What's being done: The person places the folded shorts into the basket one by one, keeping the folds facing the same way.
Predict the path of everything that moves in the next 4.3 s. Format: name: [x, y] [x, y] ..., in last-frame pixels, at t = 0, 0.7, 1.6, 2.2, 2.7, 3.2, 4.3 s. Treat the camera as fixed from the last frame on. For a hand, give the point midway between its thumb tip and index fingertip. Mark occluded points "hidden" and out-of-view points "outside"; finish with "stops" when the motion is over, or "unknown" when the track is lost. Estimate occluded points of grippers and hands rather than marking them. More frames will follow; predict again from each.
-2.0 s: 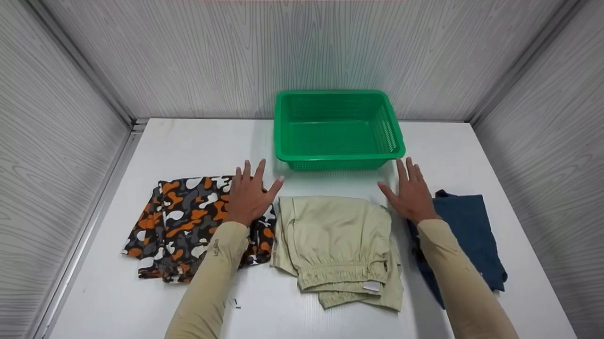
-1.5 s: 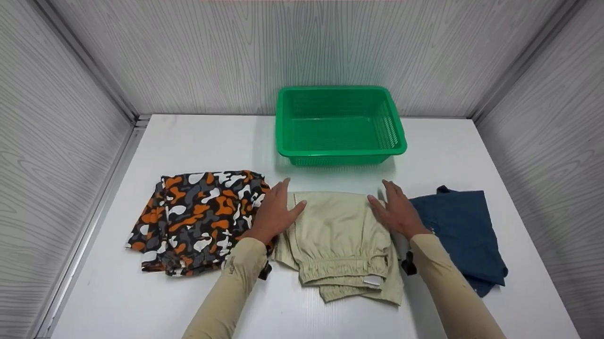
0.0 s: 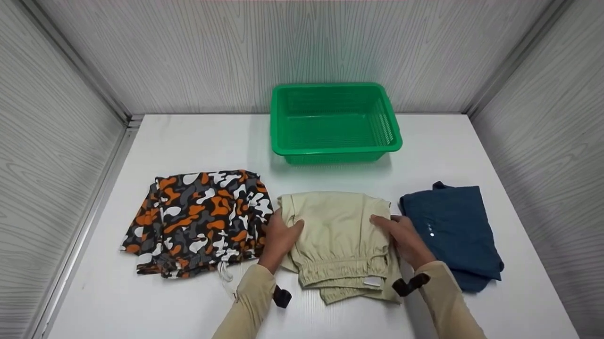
beige folded shorts: [337, 241] [340, 241] [341, 243] [341, 242] [343, 231] [346, 206] [350, 134]
left hand: [289, 207] [294, 210] [293, 209] [300, 215] [303, 205] [302, 181] [305, 109]
right hand: [369, 213] [362, 218] [369, 217] [369, 214] [373, 201] [373, 179] [374, 106]

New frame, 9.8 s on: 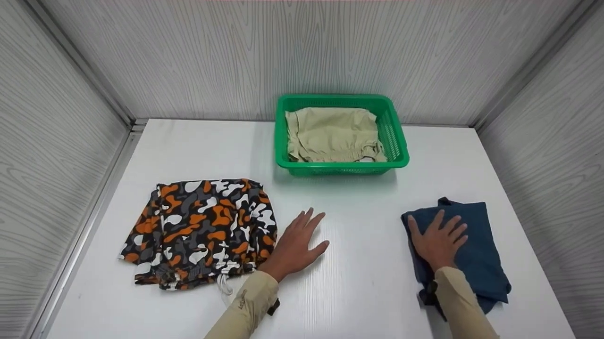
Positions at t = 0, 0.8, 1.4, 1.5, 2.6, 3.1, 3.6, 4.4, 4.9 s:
dark blue folded shorts: [457, 252] [425, 241] [395, 238] [390, 238] [355, 242] [352, 244] [348, 245] [342, 243] [342, 240]
left hand: [322, 223] [326, 231] [327, 226] [326, 226] [304, 219] [312, 228] [307, 229] [305, 227] [306, 221]
right hand: [423, 210] [382, 213] [348, 221] [342, 223] [316, 228] [319, 226] [350, 215] [367, 222] [364, 222]

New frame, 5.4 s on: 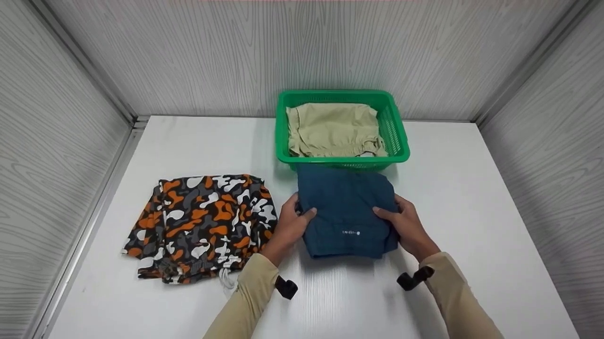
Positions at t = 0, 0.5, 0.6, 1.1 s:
dark blue folded shorts: [346, 212] [348, 171] [348, 163] [347, 126]
left hand: [309, 194] [309, 154] [310, 148] [311, 111]
right hand: [370, 195] [374, 154] [374, 146] [372, 110]

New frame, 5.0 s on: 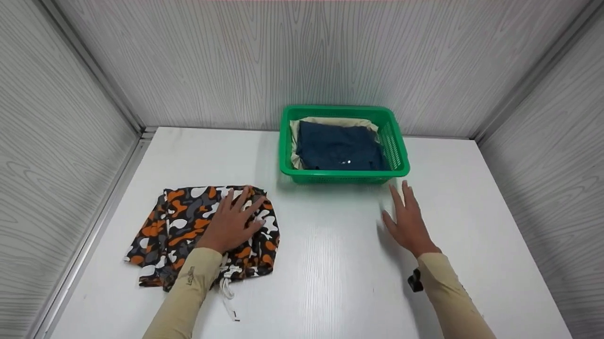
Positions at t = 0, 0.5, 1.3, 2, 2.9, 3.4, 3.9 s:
orange camouflage folded shorts: [206, 235] [207, 236] [207, 235] [209, 235] [231, 235] [234, 235] [237, 235]
left hand: [259, 205] [262, 219] [263, 218] [262, 217] [287, 215] [270, 209] [203, 200]
right hand: [382, 194] [384, 211] [328, 212] [275, 210] [270, 222] [274, 221] [277, 224]

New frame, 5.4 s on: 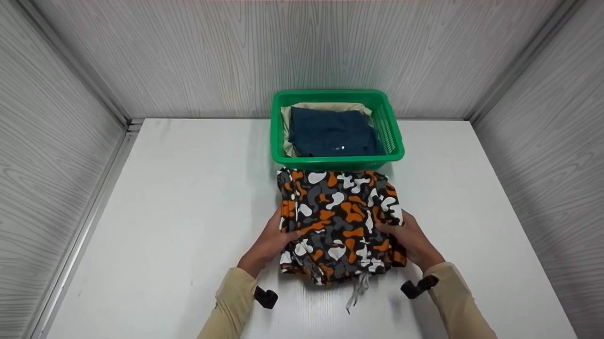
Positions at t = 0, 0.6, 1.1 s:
orange camouflage folded shorts: [341, 223] [348, 210] [352, 192]
left hand: [295, 208] [299, 191] [298, 171]
right hand: [373, 210] [386, 192] [391, 177]

